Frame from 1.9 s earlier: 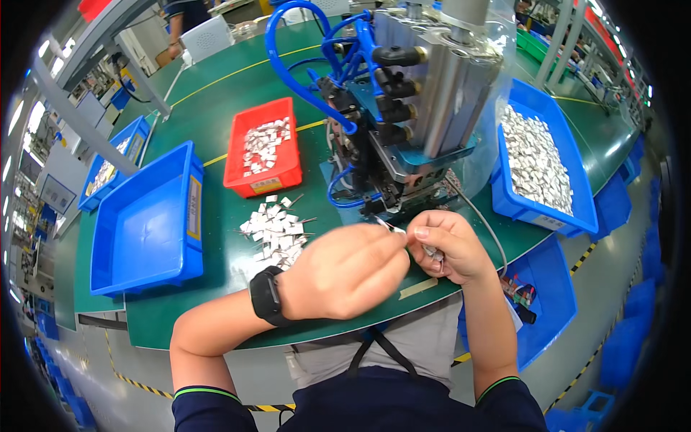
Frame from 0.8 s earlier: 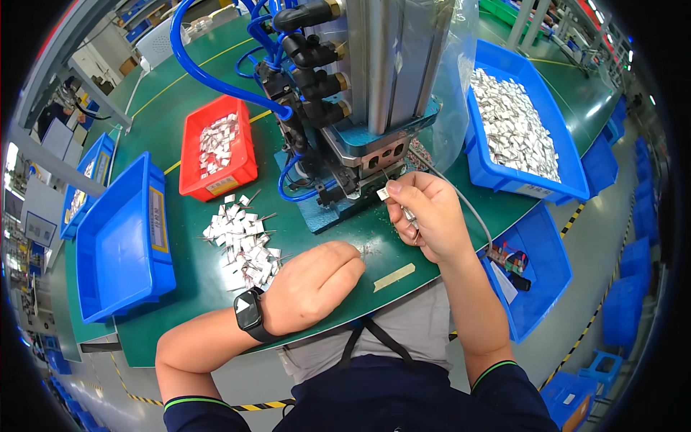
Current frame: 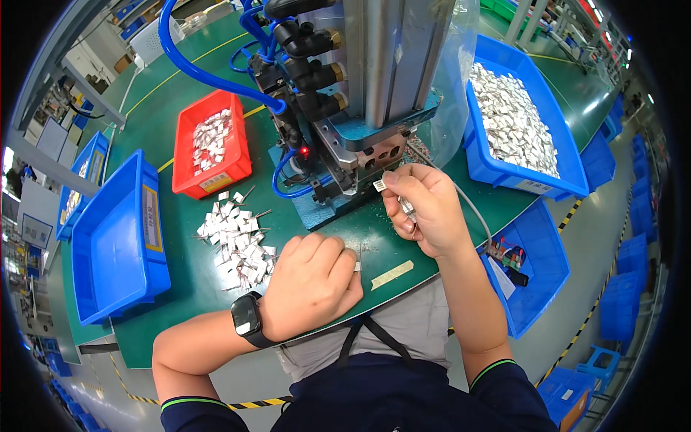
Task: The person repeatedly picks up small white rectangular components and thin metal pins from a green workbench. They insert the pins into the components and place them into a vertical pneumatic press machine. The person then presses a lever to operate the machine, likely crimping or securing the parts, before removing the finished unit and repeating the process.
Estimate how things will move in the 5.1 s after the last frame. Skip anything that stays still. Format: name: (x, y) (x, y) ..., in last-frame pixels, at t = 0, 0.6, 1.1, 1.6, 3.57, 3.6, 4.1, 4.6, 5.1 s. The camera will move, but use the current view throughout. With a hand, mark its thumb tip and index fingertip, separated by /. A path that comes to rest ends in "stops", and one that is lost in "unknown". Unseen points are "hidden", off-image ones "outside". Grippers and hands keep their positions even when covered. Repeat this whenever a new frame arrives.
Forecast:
handful of white wired components: (407, 207) (407, 214) (405, 219) (384, 245) (409, 220) (409, 220) (422, 216) (432, 204) (420, 240)
small white wired component: (380, 185) (382, 201) (379, 204) hidden hidden hidden hidden hidden hidden
small white wired component: (357, 266) (355, 267) (353, 271) (356, 227) (393, 201) (394, 201) (411, 203) hidden hidden
left hand: (347, 274)/(351, 259) (346, 275)/(344, 264) (346, 275)/(345, 264) (348, 238)/(336, 230) (242, 219)/(247, 204) (243, 218)/(248, 204) (245, 221)/(251, 209) (353, 235)/(349, 223) (373, 237)/(361, 225)
right hand: (390, 174)/(394, 189) (386, 184)/(384, 187) (384, 187)/(382, 190) (365, 223)/(366, 226) (400, 190)/(404, 196) (401, 191)/(405, 196) (414, 188)/(421, 194) (420, 179)/(423, 187) (389, 217)/(402, 214)

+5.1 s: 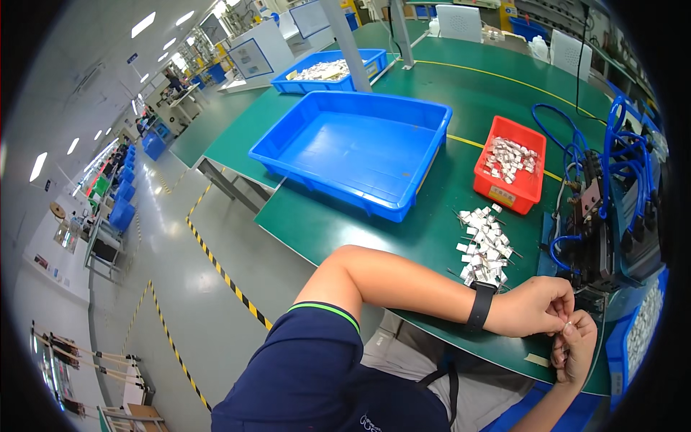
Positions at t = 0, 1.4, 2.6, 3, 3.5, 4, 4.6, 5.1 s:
handful of white wired components: (566, 352) hidden (583, 332) (583, 332) (582, 335) (581, 335) (582, 338) (562, 348)
small white wired component: (568, 323) (566, 338) (587, 307) (589, 304) (587, 312) (586, 314) hidden hidden
left hand: (563, 326)/(563, 313) (560, 312)/(559, 298) unknown
right hand: (570, 323)/(570, 328) (575, 331)/(574, 340) (596, 305)/(589, 317) (597, 305)/(590, 318) (592, 312)/(589, 319) (592, 313)/(590, 319) (592, 323)/(589, 325) (560, 320)/(554, 327)

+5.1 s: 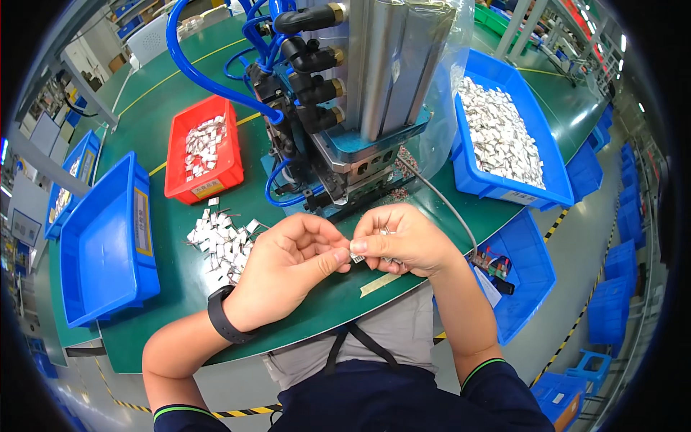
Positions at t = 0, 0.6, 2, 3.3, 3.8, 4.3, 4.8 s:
handful of white wired components: (391, 257) (406, 232) (400, 243) hidden hidden hidden hidden
small white wired component: (356, 255) (377, 205) (369, 219) hidden hidden hidden hidden
small white wired component: hidden hidden hidden hidden hidden (318, 237) (360, 229)
left hand: (342, 253)/(338, 239) (356, 299)/(358, 281) (356, 297)/(357, 284) (308, 295)/(313, 281) (253, 241)/(257, 217) (310, 250)/(307, 222) (326, 256)/(318, 236)
right hand: (354, 242)/(361, 247) (386, 199)/(388, 209) (378, 214)/(380, 219) (353, 228)/(354, 227) (362, 223)/(366, 225) (339, 250)/(344, 234) (365, 228)/(367, 225)

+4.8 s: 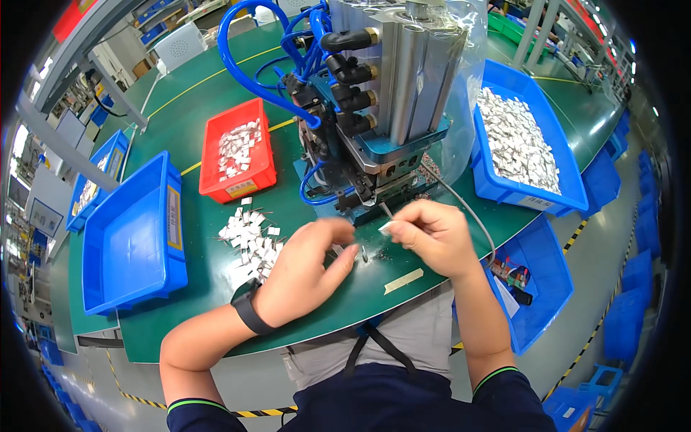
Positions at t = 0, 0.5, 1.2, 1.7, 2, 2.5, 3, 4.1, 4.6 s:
small white wired component: (387, 229) (402, 199) (397, 202) (403, 218) hidden hidden hidden hidden hidden
small white wired component: hidden hidden hidden (361, 246) (368, 241) (409, 216) (403, 194) (405, 205) hidden
small white wired component: hidden hidden hidden hidden hidden hidden (348, 258) hidden (365, 244)
left hand: (354, 254)/(348, 234) (356, 280)/(371, 262) (352, 281)/(371, 260) (356, 253)/(357, 244) (358, 248)/(356, 244) (357, 260)/(360, 259) (380, 299)/(379, 294) (350, 265)/(364, 248) (362, 256)/(353, 235)
right hand: (392, 228)/(393, 226) (409, 188)/(412, 201) (402, 191)/(403, 199) (407, 203)/(405, 205) (369, 246)/(373, 248) (414, 211)/(418, 221) (408, 188)/(414, 200) (411, 200)/(407, 204) (367, 240)/(373, 243)

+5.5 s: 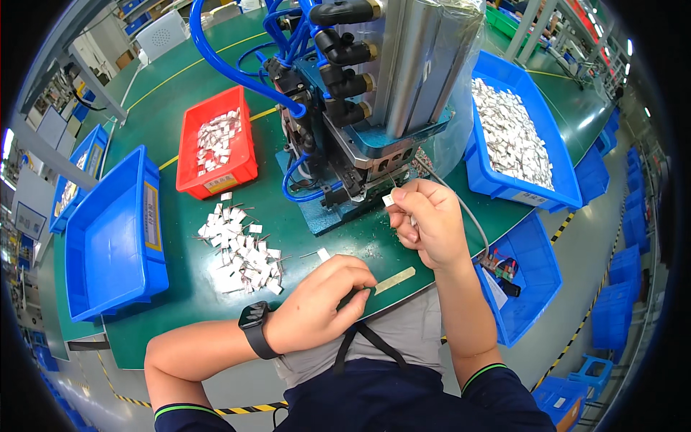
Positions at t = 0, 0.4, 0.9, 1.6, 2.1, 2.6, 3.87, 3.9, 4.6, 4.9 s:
small white wired component: (389, 200) (386, 196) (386, 199) (350, 256) (387, 249) (380, 261) (359, 265) stops
left hand: (364, 295)/(371, 281) (362, 295)/(370, 280) (367, 293)/(369, 276) (337, 248)/(346, 240) (340, 253)/(349, 250) (354, 263)/(362, 260) (340, 260)/(344, 260) stops
right hand: (397, 192)/(395, 205) (395, 186)/(393, 202) (393, 188)/(391, 203) (358, 254)/(358, 253) (383, 254)/(373, 231) (370, 269)/(364, 240) (364, 264)/(359, 265) stops

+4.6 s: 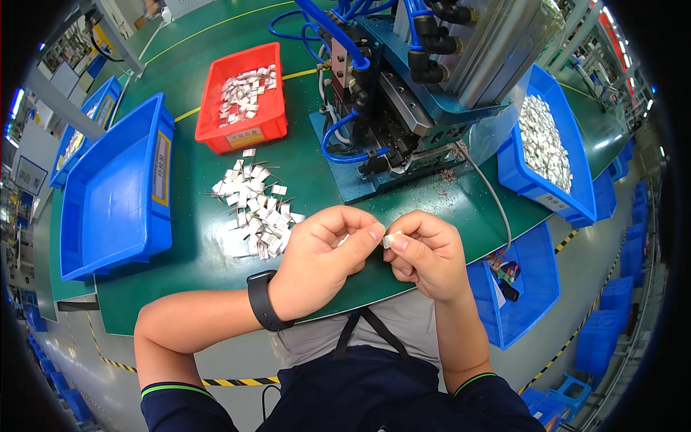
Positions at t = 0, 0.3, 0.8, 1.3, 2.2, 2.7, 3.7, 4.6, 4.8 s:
small white wired component: (391, 240) (391, 240) (394, 237) (393, 241) (394, 241) (396, 243) (442, 163) (404, 227) (398, 231)
left hand: (372, 230)/(375, 232) (372, 230)/(375, 232) (370, 229)/(380, 227) (376, 232)/(383, 230) (375, 229)/(380, 229) (381, 235)/(387, 234) (387, 252)/(394, 246) (380, 231)/(390, 219) (380, 228)/(390, 221)
right hand: (399, 239)/(390, 238) (400, 239)/(391, 238) (405, 235)/(396, 236) (402, 238)/(396, 241) (404, 240)/(394, 241) (408, 242)/(402, 246) (451, 158)/(447, 172) (412, 219)/(409, 228) (404, 225)/(401, 233)

